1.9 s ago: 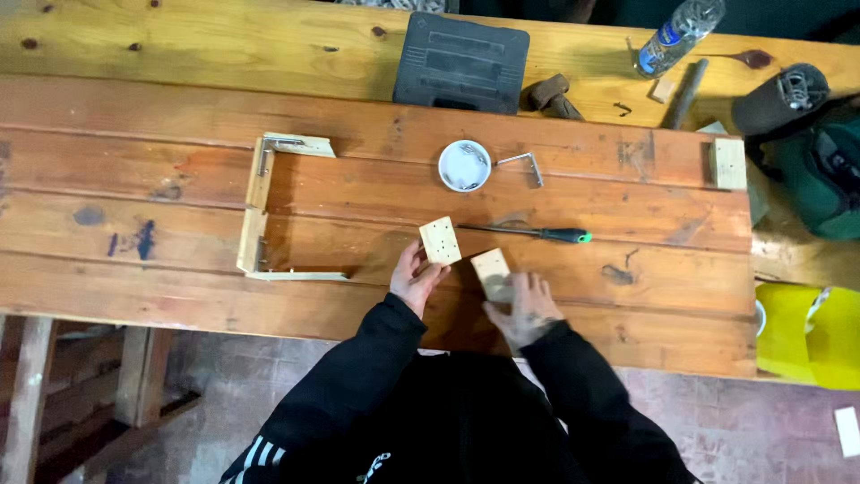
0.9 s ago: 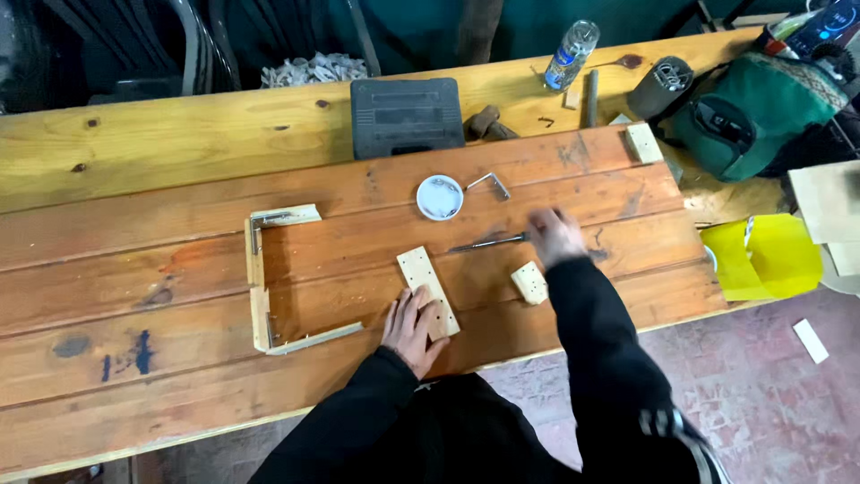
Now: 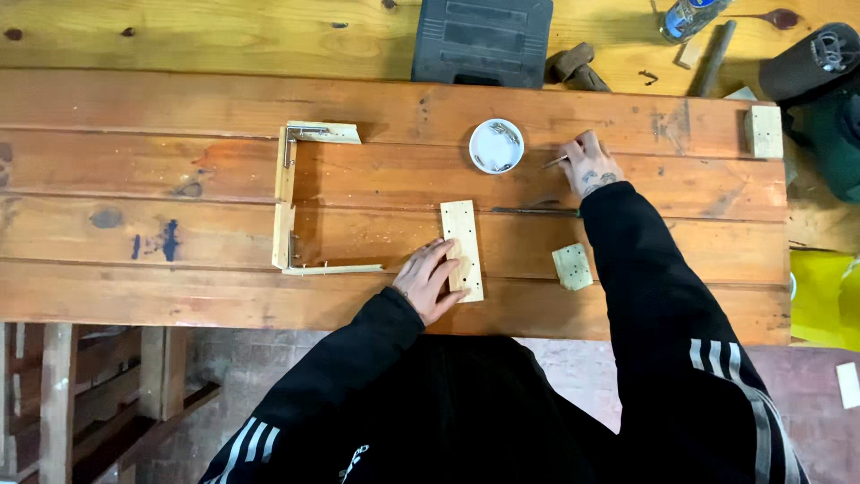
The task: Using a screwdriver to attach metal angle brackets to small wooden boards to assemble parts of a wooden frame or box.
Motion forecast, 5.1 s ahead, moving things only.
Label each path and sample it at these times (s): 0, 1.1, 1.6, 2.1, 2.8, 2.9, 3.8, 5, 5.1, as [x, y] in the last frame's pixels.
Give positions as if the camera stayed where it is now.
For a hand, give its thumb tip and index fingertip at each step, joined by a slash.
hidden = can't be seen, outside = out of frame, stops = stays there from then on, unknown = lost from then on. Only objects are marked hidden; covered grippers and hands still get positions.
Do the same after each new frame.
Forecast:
metal angle bracket: [556, 161] [489, 204] [459, 217] [457, 217] [455, 216] stops
left hand: [468, 291]/[460, 260] [466, 294]/[453, 253] [465, 293]/[452, 252] [466, 297]/[455, 253] [467, 285]/[455, 259] [471, 281]/[457, 257] [477, 279]/[463, 233] [477, 283]/[451, 220] [474, 283]/[449, 218]
right hand: [562, 162]/[568, 154] [500, 198]/[506, 187] [460, 198]/[461, 193] [459, 200]/[459, 195] [456, 198]/[456, 196] [456, 198]/[455, 195] [496, 170]/[506, 167] [460, 245]/[467, 243] [466, 240]/[471, 239]

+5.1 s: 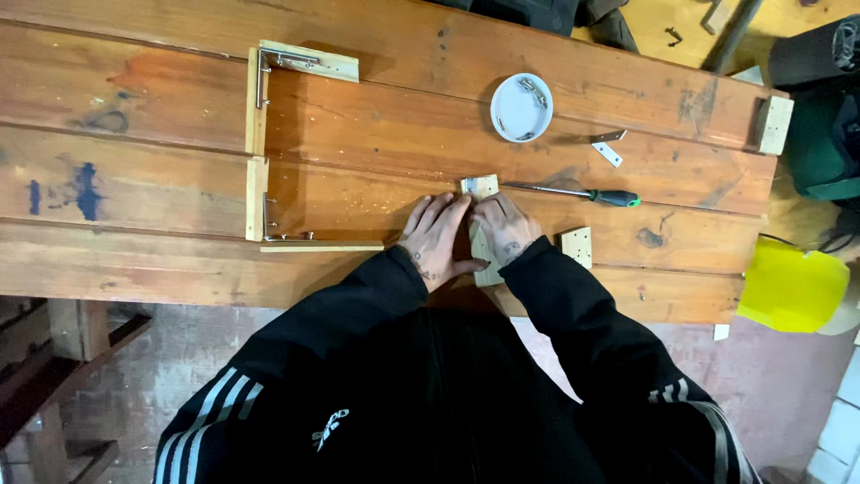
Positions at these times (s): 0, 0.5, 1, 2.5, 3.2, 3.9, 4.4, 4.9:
screwdriver with black and green handle: [580, 194] [580, 194] [580, 194] [580, 194] [596, 221] [690, 302] [618, 296] [585, 355]
left hand: [483, 268]/[467, 197] [479, 269]/[466, 196] [487, 274]/[474, 210] [494, 271]/[477, 214] [495, 263]/[477, 219] [471, 209]/[475, 213] [477, 213]/[473, 209] [475, 217]/[469, 212]
right hand: [472, 213]/[477, 212] [466, 208]/[473, 207] [497, 123]/[507, 113] [476, 193]/[474, 192] [554, 186]/[553, 179] [675, 248]/[701, 236] [603, 219]/[616, 201] [525, 234]/[534, 214]

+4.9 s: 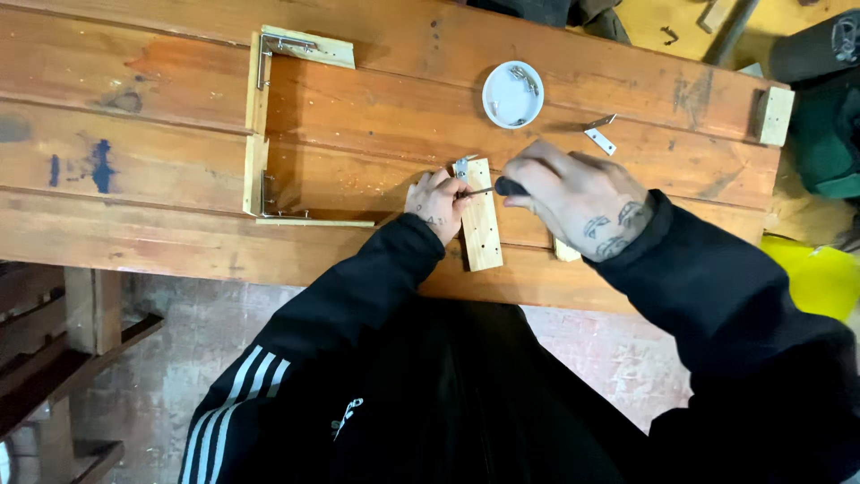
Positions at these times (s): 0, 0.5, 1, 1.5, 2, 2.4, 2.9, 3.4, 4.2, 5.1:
screwdriver with black and green handle: [504, 187] [499, 185] [515, 175] [632, 188] [589, 168] [562, 160] [547, 154] [543, 148] [511, 142] [498, 154]
left hand: [471, 201]/[465, 196] [472, 200]/[467, 195] [469, 203]/[466, 196] [465, 190]/[463, 169] [464, 176]/[456, 174] [462, 180]/[455, 173] stops
right hand: [507, 192]/[516, 172] [546, 194]/[517, 173] [524, 182]/[555, 153] [720, 178]/[681, 164] [614, 168]/[637, 150] [589, 153]/[605, 141] [560, 153]/[580, 145] [556, 150]/[569, 142] [514, 151]/[565, 136] [549, 164]/[518, 147]

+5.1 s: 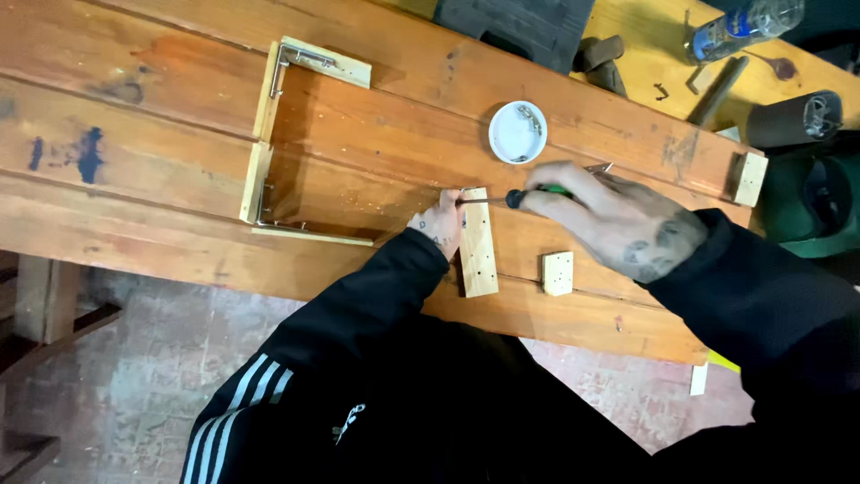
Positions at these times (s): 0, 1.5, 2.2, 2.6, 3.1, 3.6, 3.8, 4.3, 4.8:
small square wooden block with holes: [556, 273] [556, 273] [556, 273] [556, 273] [559, 267] [458, 241] [466, 237] stops
long wooden board with holes: [477, 242] [479, 242] [531, 235] [608, 263] [731, 382] [596, 283] [523, 217] [491, 204] [486, 210]
metal angle bracket: [462, 210] [460, 202] [501, 216] [567, 261] [676, 368] [531, 296] [493, 236] [482, 231] [485, 229]
screwdriver with black and green handle: [515, 199] [576, 218] [598, 225] stops
left hand: [461, 210]/[458, 202] [464, 202]/[457, 172] [507, 205]/[498, 197] [587, 263]/[593, 233] [571, 317]/[595, 267] [471, 281]/[477, 252] [470, 268]/[474, 248] [477, 257]/[480, 242] [478, 255]/[487, 237]
right hand: [558, 212]/[532, 192] [604, 232]/[622, 224] [550, 299]/[547, 295] [575, 273]/[580, 240] [694, 367]/[711, 359] [552, 287]/[563, 283] [508, 222]/[516, 217] [493, 209]/[492, 206] [492, 205]/[490, 198]

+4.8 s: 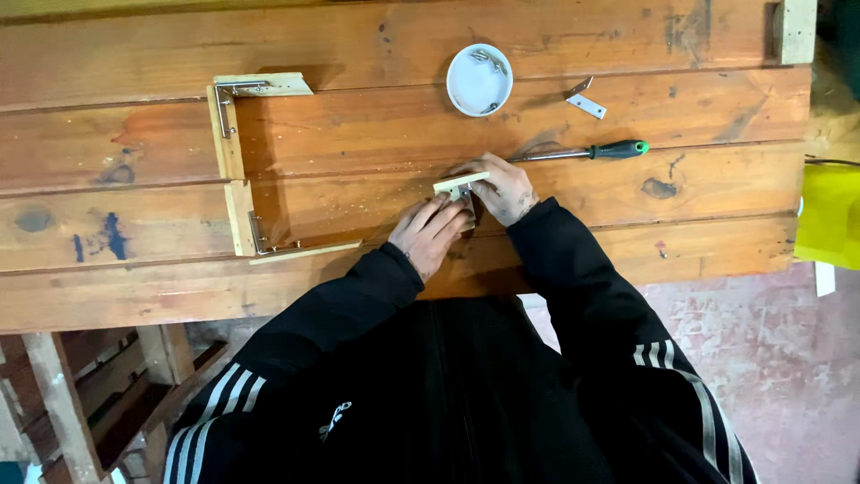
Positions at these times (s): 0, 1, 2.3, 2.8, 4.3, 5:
long wooden board with holes: [461, 181] [464, 178] [470, 178] [501, 159] [527, 141] [527, 191]
metal angle bracket: [466, 200] hidden [465, 195] [469, 183] [492, 168] [509, 256]
left hand: [465, 230]/[468, 209] [463, 228]/[457, 215] [464, 225]/[456, 203] [466, 224]/[452, 196] [489, 159]/[486, 145] [518, 229]/[500, 204]
right hand: [462, 176]/[457, 169] [487, 74]/[485, 63] [478, 207]/[476, 205] [470, 203]/[483, 206] [494, 215]/[495, 208] [515, 228]/[524, 207]

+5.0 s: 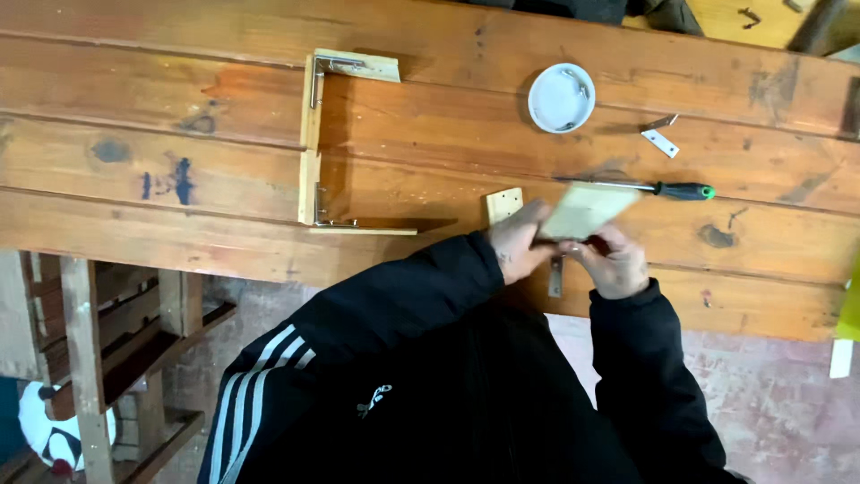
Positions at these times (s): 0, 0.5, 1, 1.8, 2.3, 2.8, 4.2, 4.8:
small square wooden block with holes: [505, 206] [518, 225] [514, 225] [513, 218] stops
long wooden board with holes: [586, 212] [526, 183] [519, 195] [510, 184] [512, 180] stops
metal angle bracket: [555, 273] [531, 203] [521, 211] [515, 208] stops
small metal screw: hidden hidden hidden [574, 228] [566, 238] [521, 216] stops
small metal screw: hidden [571, 194] [571, 194] [571, 194] [571, 194] [571, 194] [570, 195] [527, 194]
left hand: [576, 248]/[560, 219] [530, 176]/[531, 168] [522, 193]/[519, 183] [515, 186]/[516, 179] stops
right hand: [565, 247]/[579, 228] [521, 236]/[536, 212] [524, 240]/[531, 215] [562, 242]/[564, 237] [556, 239]/[558, 233] [522, 225]/[517, 220] [573, 200]/[571, 183] [526, 198]/[524, 196]

